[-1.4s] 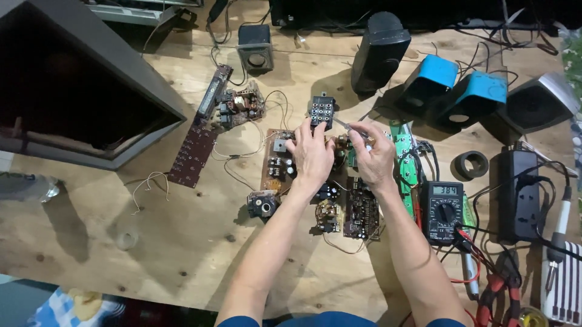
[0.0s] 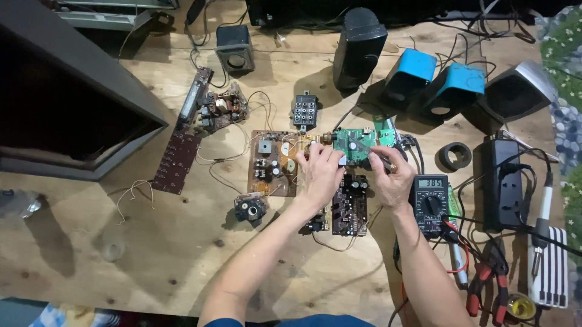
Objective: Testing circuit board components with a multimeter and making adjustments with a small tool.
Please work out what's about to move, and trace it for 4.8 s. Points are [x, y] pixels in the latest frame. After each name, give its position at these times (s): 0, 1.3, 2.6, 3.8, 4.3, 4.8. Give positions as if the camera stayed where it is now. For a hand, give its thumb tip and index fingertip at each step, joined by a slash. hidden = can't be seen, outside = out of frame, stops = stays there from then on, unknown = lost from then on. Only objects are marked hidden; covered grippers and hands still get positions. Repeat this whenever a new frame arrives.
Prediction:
small metal screwdriver with brass cap: [378, 160] [379, 161] [372, 170] stops
right hand: [370, 153]/[371, 148] [367, 152]/[367, 149] [359, 158]/[360, 157] stops

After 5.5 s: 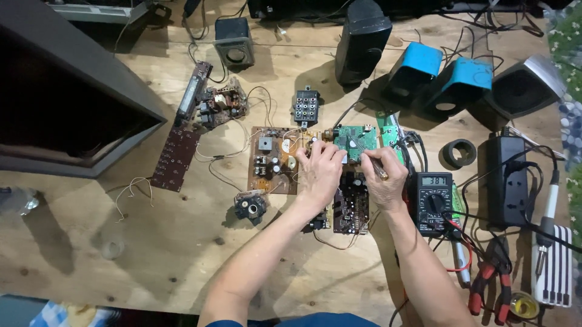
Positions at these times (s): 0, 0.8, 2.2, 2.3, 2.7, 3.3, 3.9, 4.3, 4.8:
small metal screwdriver with brass cap: [377, 167] [395, 157] [378, 168] [381, 168] [380, 164] [392, 161] [384, 165] [384, 167] [378, 172]
left hand: [339, 164]/[345, 155] [329, 168]/[330, 160] [343, 214]/[339, 200] stops
right hand: [361, 154]/[365, 153] [376, 158]/[382, 151] [368, 165]/[366, 163] [373, 163]/[370, 162] [368, 161]/[370, 163] [380, 154]/[379, 162] [375, 158]/[378, 160] [374, 162]/[376, 165] [362, 167]/[364, 169]

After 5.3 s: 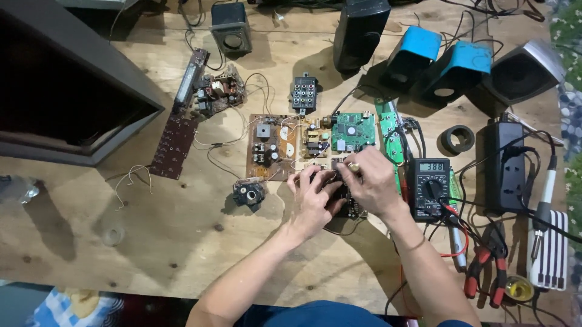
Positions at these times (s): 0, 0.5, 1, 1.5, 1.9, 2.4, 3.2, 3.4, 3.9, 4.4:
small metal screwdriver with brass cap: [350, 167] [373, 158] [351, 166] [382, 152] [380, 149] [384, 152] [373, 156] [368, 161] [387, 157] [380, 155]
right hand: [339, 164]/[344, 167] [358, 154]/[361, 158] [340, 163]/[345, 166] [376, 147]/[377, 150] [366, 147]/[369, 149] [371, 146]/[374, 148] [358, 153]/[360, 153] [357, 158]/[355, 159] [372, 155]/[373, 155] [368, 155]/[368, 154]

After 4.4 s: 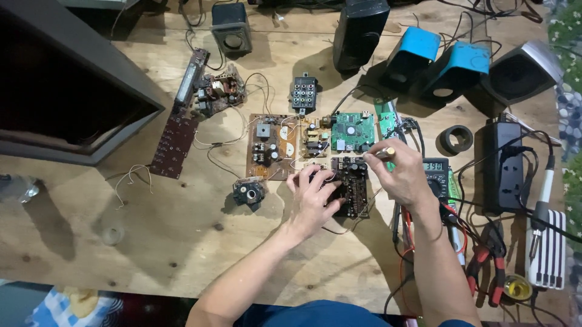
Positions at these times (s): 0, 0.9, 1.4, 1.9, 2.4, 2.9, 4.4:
small metal screwdriver with brass cap: [379, 154] [373, 169] [367, 169] [365, 165] [361, 169] [368, 166] [377, 167]
right hand: [367, 154]/[368, 153] [363, 171]/[359, 169] [357, 174]/[352, 169] [353, 166]/[353, 163] [350, 172]/[347, 168] [358, 169]/[356, 166] [363, 175]/[364, 168]

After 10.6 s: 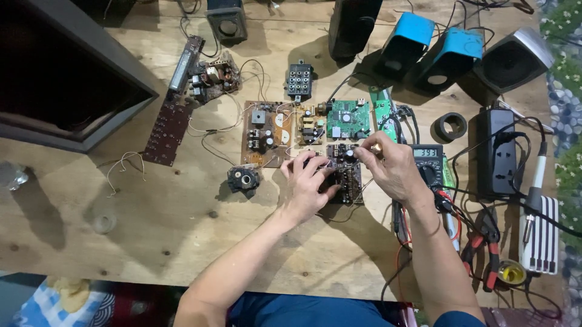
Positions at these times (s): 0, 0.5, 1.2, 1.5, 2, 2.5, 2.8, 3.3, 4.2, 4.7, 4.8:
small metal screwdriver with brass cap: [369, 149] [369, 150] [365, 150] [365, 152] [364, 162] [365, 149] [367, 147] [372, 150] [372, 157] stops
right hand: [358, 149]/[361, 151] [358, 151]/[361, 151] [357, 152]/[360, 150] [355, 154]/[359, 153] [354, 164]/[353, 164] [354, 155]/[358, 152] [356, 150]/[360, 149] [363, 152]/[361, 151] [361, 160]/[359, 157] stops

